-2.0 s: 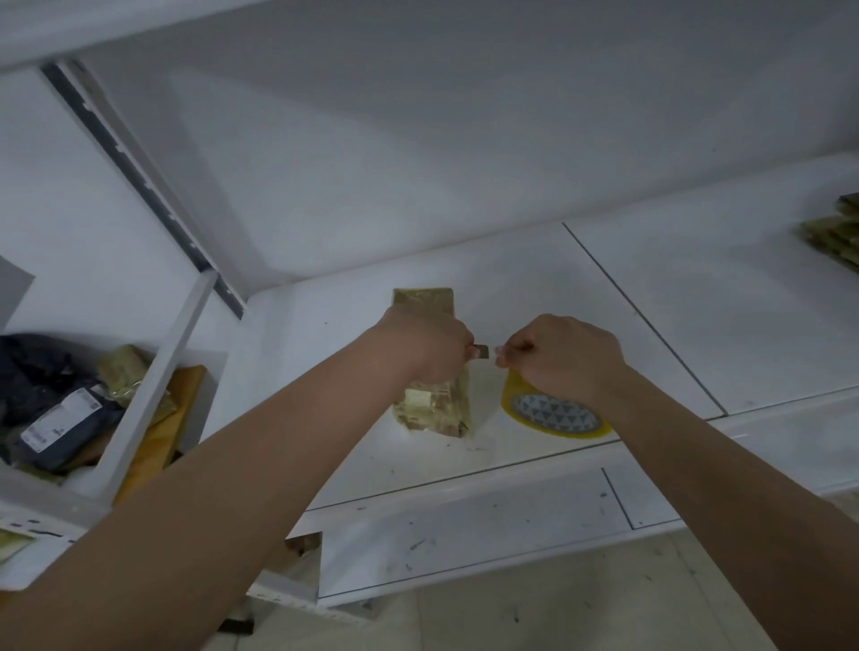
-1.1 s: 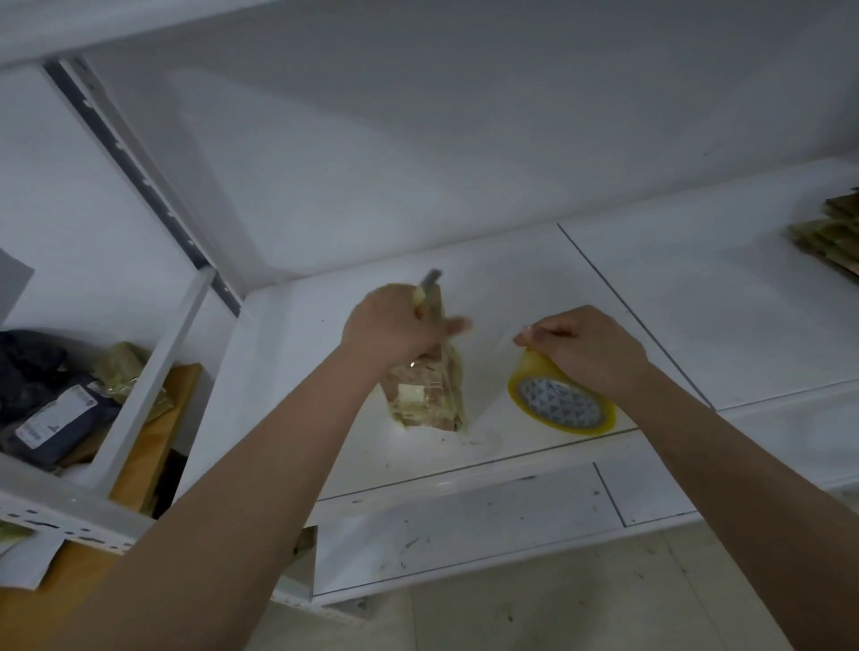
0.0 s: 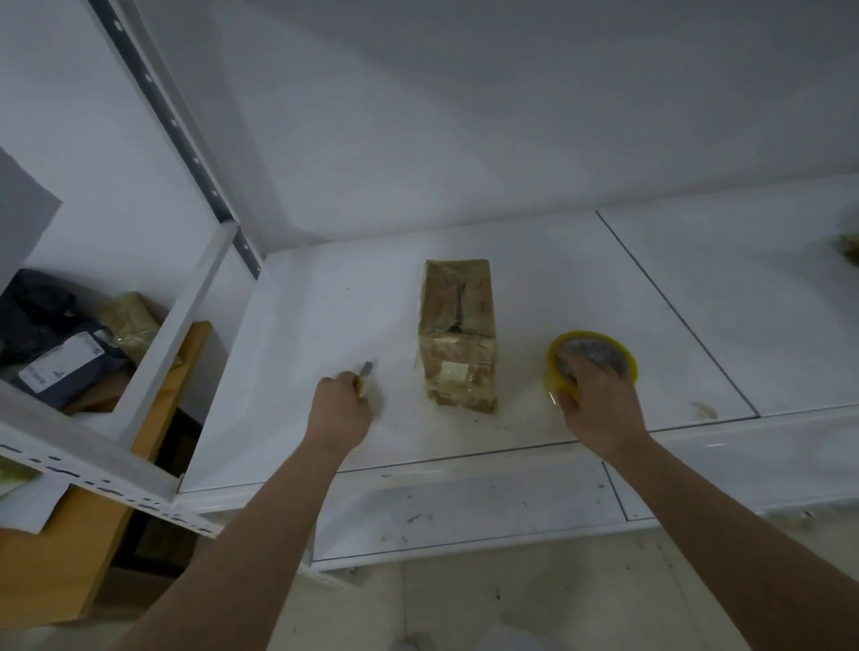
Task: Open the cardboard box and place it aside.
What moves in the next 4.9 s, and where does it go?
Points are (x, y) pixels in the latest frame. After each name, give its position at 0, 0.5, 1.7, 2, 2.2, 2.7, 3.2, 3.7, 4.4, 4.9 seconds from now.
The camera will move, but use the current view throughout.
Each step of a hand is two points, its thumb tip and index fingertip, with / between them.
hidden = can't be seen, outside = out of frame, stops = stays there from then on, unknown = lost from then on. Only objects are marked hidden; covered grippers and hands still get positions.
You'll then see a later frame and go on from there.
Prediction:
narrow cardboard box with label: (458, 336) (450, 332) (463, 356) (467, 338) (496, 345) (516, 354) (511, 343) (495, 341) (471, 338) (466, 338)
yellow utility knife: (361, 381) hidden (350, 409) stops
left hand: (352, 397)/(355, 392) (443, 329)/(442, 314) (459, 288)/(457, 269) (429, 253)/(443, 257) (443, 253)/(459, 258) (483, 262)/(488, 260) (479, 247)/(475, 232) (436, 243)/(458, 254) (446, 291)/(447, 276) (463, 345)/(466, 316)
right hand: (560, 397)/(560, 360) (461, 335)/(464, 309) (472, 298)/(463, 284) (544, 235)/(510, 216) (540, 226)/(485, 230) (544, 248)/(515, 263) (527, 268)/(520, 279) (513, 354)/(518, 257) (499, 314)/(488, 302) (473, 346)/(468, 312)

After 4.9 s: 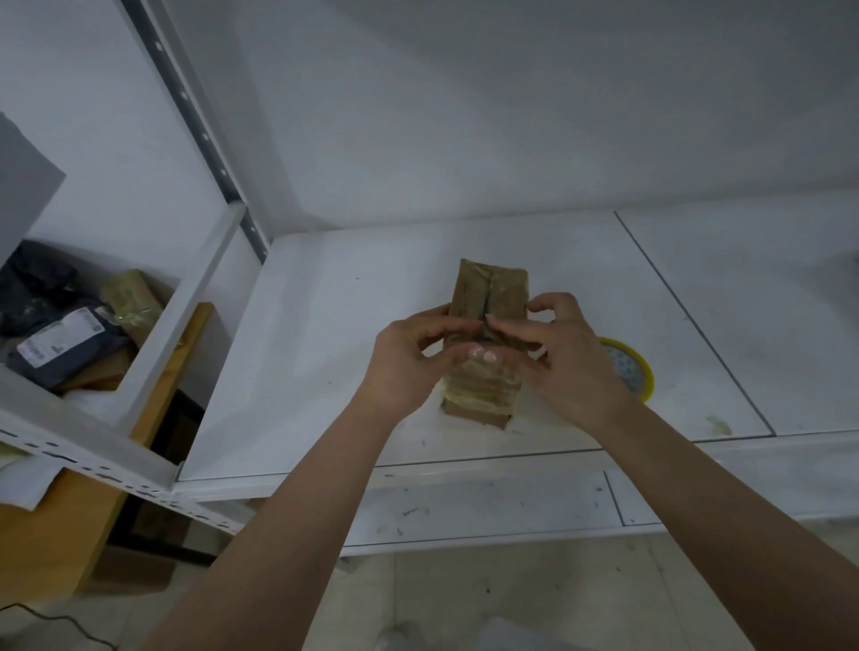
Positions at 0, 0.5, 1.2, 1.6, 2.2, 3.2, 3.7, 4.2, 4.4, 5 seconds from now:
narrow cardboard box with label: (485, 342) (484, 345) (489, 358) (515, 360) (555, 372) (570, 300) (495, 314) (366, 289) (349, 284) (307, 221)
left hand: (479, 348)/(484, 319) (467, 352)/(472, 320) (449, 260)/(479, 232) (519, 274)/(506, 271) (493, 244)/(513, 270) (453, 301)/(471, 249) (429, 310)/(414, 321) (332, 290)/(316, 313) (319, 282)/(314, 293) (275, 201)/(286, 219)
right hand: (490, 351)/(485, 313) (487, 348)/(477, 318) (512, 302)/(492, 295) (522, 286)/(510, 303) (627, 226)/(544, 251) (640, 204)/(616, 238) (600, 191)/(565, 223) (388, 292)/(411, 295) (357, 273)/(385, 296) (326, 198)/(343, 219)

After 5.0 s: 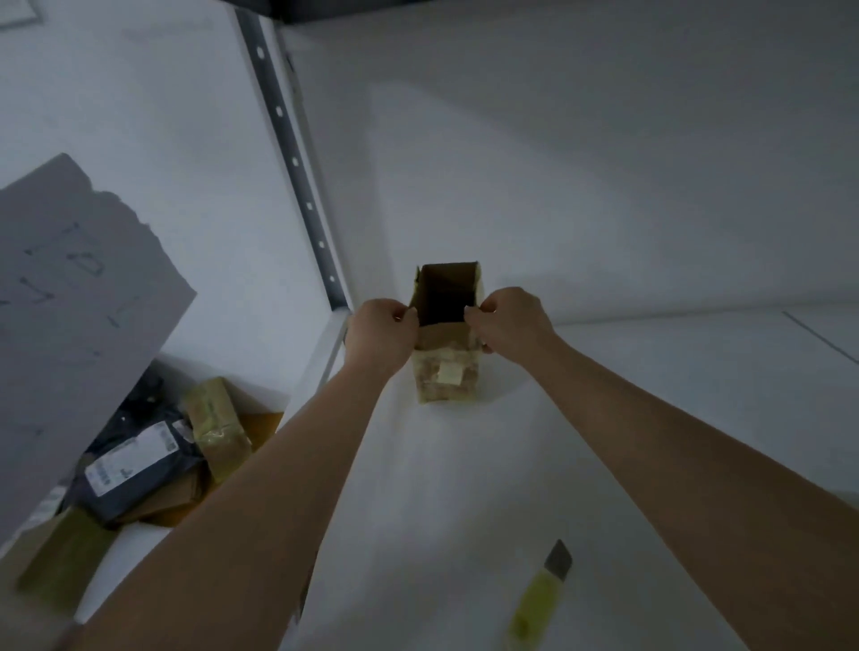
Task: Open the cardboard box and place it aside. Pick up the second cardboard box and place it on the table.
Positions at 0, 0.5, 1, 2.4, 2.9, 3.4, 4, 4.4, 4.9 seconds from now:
left hand: (406, 310)/(416, 330) (418, 291)/(413, 324) (574, 251)/(562, 241) outside outside outside outside outside outside
right hand: (463, 305)/(478, 328) (475, 289)/(490, 309) (633, 259)/(647, 239) unknown

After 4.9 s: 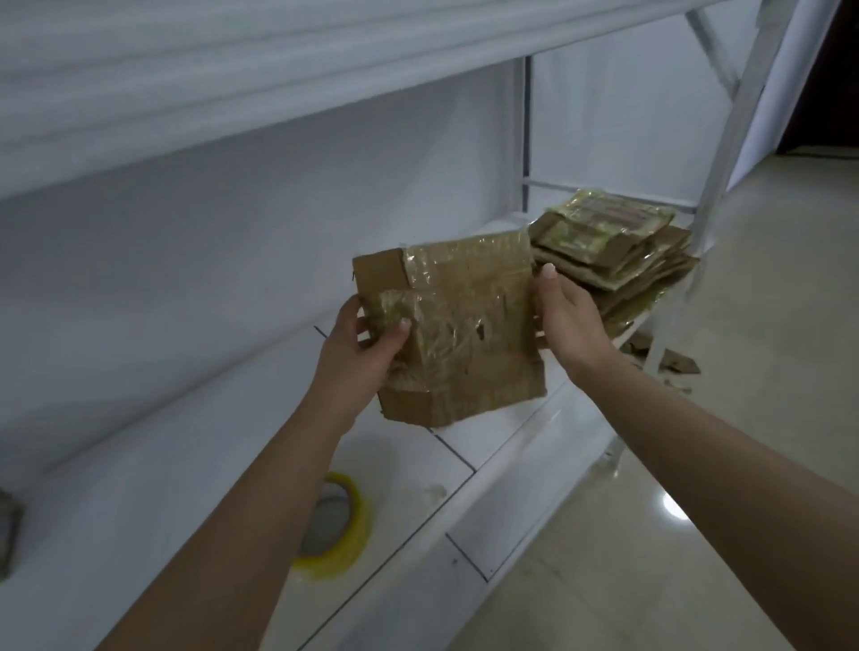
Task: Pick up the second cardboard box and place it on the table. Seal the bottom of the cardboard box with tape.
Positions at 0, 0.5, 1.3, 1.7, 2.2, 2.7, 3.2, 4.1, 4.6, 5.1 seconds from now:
wide brown cardboard box: (454, 328) (400, 536) outside outside outside outside outside outside stops
yellow tape roll: (329, 525) (329, 525) (329, 525) (329, 525) (329, 525) (321, 529) (355, 513) (105, 578) (37, 628) (87, 602)
left hand: (407, 314)/(378, 284) (245, 515)/(288, 487) outside outside outside outside/(56, 587) outside/(88, 594) outside outside outside
right hand: (549, 261)/(515, 290) (482, 424)/(432, 453) (85, 575)/(89, 546) (98, 618)/(95, 598) (108, 605)/(108, 623) (262, 553)/(270, 501) (311, 561)/(304, 516) outside outside outside

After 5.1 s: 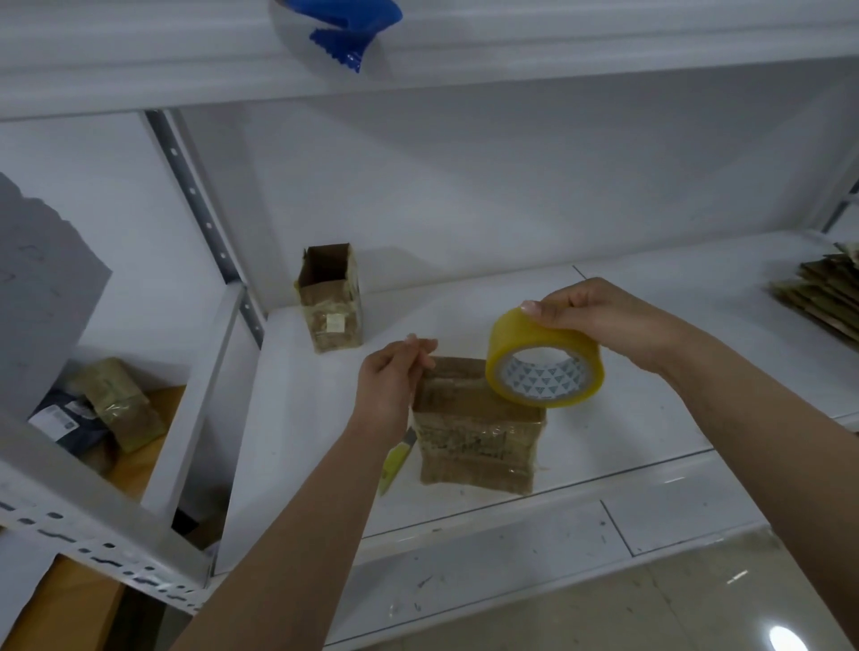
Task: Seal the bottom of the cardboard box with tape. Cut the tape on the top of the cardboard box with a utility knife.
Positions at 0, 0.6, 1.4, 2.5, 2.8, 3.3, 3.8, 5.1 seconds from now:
yellow tape roll: (544, 358) (510, 360) (510, 358) (624, 388) (616, 440) (599, 445) (596, 441) (644, 445)
yellow utility knife: (397, 460) (397, 460) (397, 460) hidden hidden (405, 443) (418, 324) (571, 393)
left hand: (416, 337)/(433, 366) (378, 361)/(385, 401) (404, 407)/(402, 431) (504, 431)/(478, 337) (504, 429)/(478, 339) (402, 430)/(388, 430) (411, 334)/(419, 335) (554, 380)/(534, 390)
right hand: (521, 307)/(532, 340) (466, 316)/(495, 335) (469, 310)/(491, 334) (542, 337)/(601, 353) (548, 392)/(596, 411) (544, 392)/(585, 422) (551, 388)/(574, 416) (580, 380)/(578, 394)

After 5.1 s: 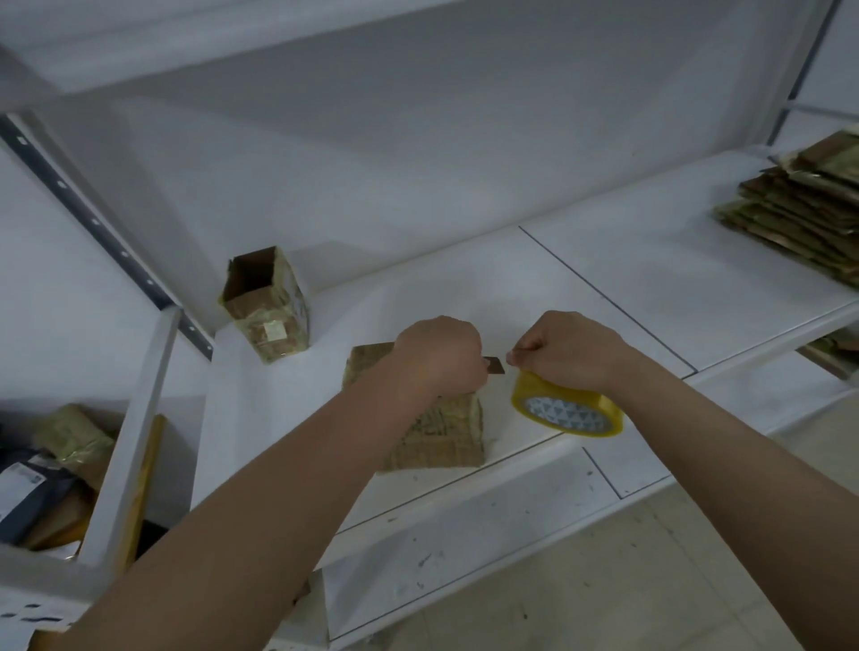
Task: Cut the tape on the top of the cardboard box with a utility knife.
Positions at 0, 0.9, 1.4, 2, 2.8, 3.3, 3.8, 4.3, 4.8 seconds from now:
yellow tape roll: (566, 404) (555, 415) (549, 425) (556, 413) (549, 419) (550, 425) (557, 422) (560, 420) (565, 421)
yellow utility knife: (490, 365) (452, 330) (465, 329) (482, 365) (474, 362) (461, 314) (462, 318) (462, 319) (495, 359)
left hand: (477, 353)/(463, 366) (458, 331)/(438, 351) (475, 354)/(450, 338) (471, 354)/(452, 374) (468, 356)/(438, 384) (488, 332)/(452, 328) (481, 342)/(452, 330) (481, 330)/(454, 330) (489, 349)/(464, 376)
right hand: (504, 349)/(508, 362) (503, 356)/(507, 376) (499, 364)/(504, 383) (507, 349)/(516, 374) (506, 354)/(515, 377) (507, 362)/(510, 379) (506, 361)/(512, 379) (511, 355)/(510, 371) (519, 358)/(525, 377)

